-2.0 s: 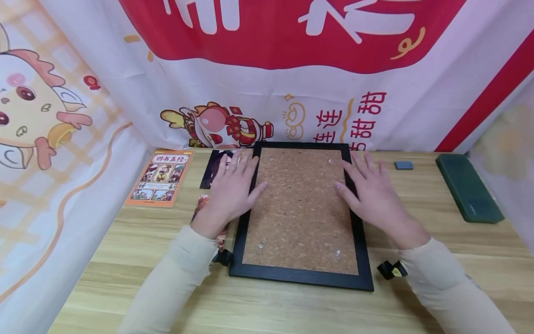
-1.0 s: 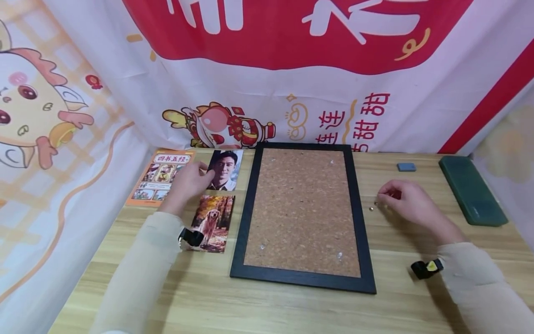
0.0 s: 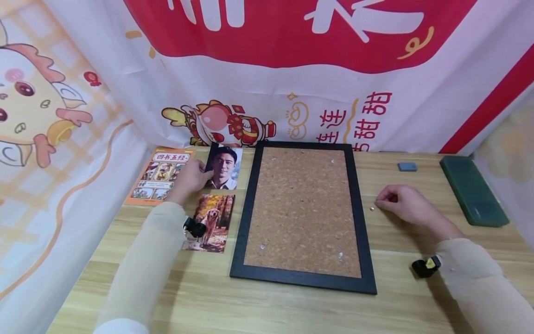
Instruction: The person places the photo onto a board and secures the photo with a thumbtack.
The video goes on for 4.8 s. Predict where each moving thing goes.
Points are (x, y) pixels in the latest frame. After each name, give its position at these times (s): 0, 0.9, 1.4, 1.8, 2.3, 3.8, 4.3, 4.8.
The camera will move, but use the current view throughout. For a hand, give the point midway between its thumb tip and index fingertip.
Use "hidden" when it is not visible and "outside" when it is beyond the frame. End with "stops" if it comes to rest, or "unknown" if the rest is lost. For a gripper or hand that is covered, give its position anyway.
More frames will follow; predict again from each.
portrait photo of a man: (223, 167) (220, 171) (231, 170) (249, 172) (269, 174) (303, 170) stops
metal thumbtack: (375, 203) (376, 204) (376, 201) (375, 195) (375, 194) (363, 190) (336, 174) (318, 161)
left hand: (205, 174) (204, 163) (215, 166) (231, 169) (252, 168) (286, 166) stops
right hand: (371, 203) (372, 203) (373, 199) (371, 193) (371, 193) (359, 191) (331, 173) (313, 161)

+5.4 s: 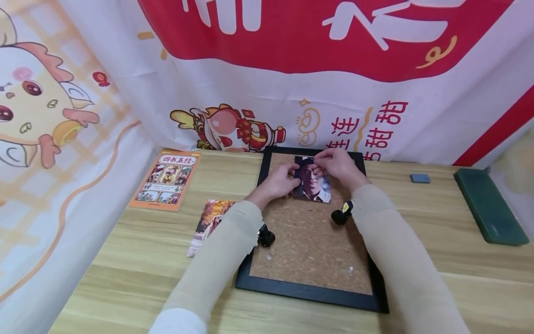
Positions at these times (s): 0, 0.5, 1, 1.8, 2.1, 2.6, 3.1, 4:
left hand: (296, 173) (296, 173) (295, 173) (296, 173) (296, 174) (295, 176) (291, 170) (247, 190)
right hand: (311, 159) (308, 158) (307, 160) (311, 161) (310, 162) (311, 162) (318, 163) (369, 199)

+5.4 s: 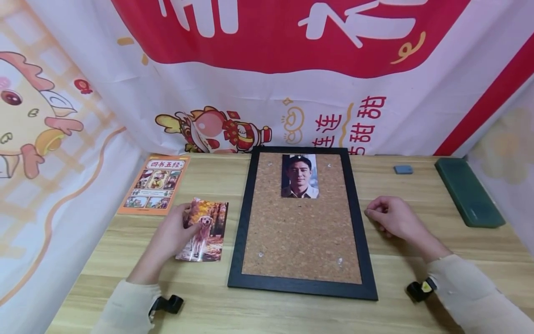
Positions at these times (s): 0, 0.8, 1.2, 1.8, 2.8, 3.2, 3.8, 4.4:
golden retriever photo: (203, 230) (214, 225) (240, 226) (271, 230) (301, 231) stops
metal thumbtack: (366, 212) (366, 211) (368, 213) (368, 213) (355, 216) (340, 213) (312, 208) (300, 204)
left hand: (193, 214) (200, 204) (226, 203) (261, 209) (286, 215) stops
right hand: (362, 212) (362, 211) (366, 213) (364, 214) (354, 216) (338, 215) (311, 208) (295, 205)

